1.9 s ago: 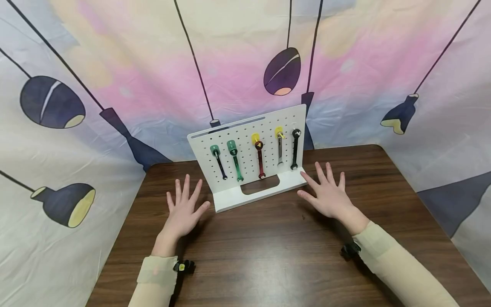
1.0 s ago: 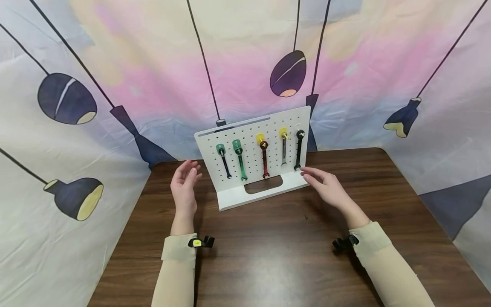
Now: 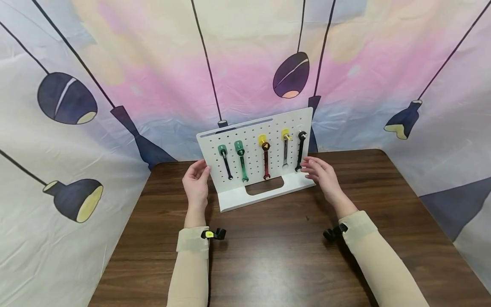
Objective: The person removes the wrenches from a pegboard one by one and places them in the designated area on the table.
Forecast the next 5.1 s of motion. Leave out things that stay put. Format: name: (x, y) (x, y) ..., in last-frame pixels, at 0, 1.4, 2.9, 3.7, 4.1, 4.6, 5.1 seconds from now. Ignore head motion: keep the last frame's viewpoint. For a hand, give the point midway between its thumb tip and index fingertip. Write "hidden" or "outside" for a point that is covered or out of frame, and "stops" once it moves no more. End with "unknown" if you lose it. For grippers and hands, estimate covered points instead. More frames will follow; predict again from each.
black combination wrench: (301, 152) (301, 152) (301, 154) (302, 156) (303, 159) (305, 161) (309, 162)

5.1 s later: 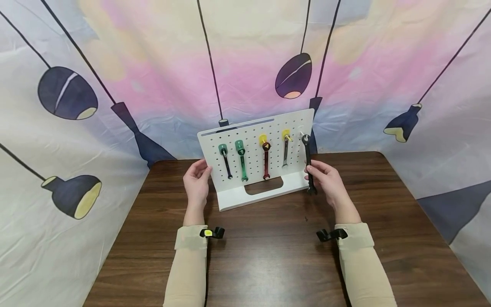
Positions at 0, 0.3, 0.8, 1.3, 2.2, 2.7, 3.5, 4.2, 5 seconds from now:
black combination wrench: (309, 163) (309, 164) (311, 164) (310, 164) (311, 164) (311, 163) (298, 182) (286, 216) (282, 224)
right hand: (302, 164) (303, 165) (306, 166) (305, 165) (305, 164) (306, 164) (290, 185) (279, 217) (275, 225)

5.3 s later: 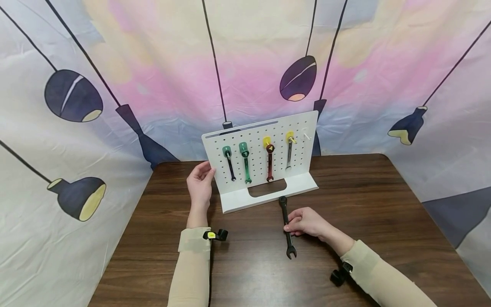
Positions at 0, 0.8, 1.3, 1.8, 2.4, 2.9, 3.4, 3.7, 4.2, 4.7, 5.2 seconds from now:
right hand: (279, 227) (280, 229) (281, 230) (281, 229) (281, 229) (281, 229) (282, 228) (282, 227) (283, 224) (283, 220) (283, 214)

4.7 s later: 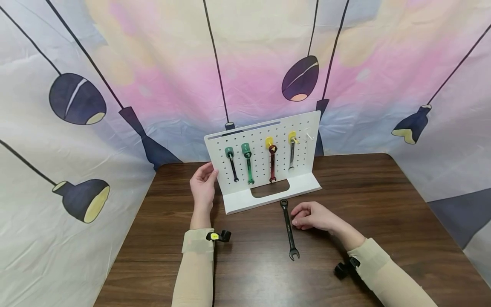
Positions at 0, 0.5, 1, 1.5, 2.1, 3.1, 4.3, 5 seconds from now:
silver combination wrench: (292, 153) (292, 153) (292, 153) (292, 153) (292, 153) (291, 154) (293, 162) (295, 166)
right hand: (286, 220) (286, 214) (288, 195) (290, 170) (288, 154) (285, 155) (285, 166) (288, 168)

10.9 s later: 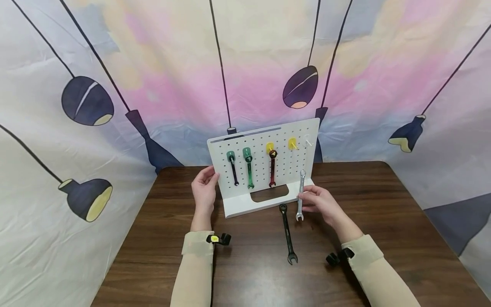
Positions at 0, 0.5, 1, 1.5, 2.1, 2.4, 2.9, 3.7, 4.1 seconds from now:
silver combination wrench: (301, 195) (298, 216) (297, 224) (298, 225) (297, 228) stops
right hand: (293, 195) (291, 215) (290, 222) (291, 225) (290, 227) stops

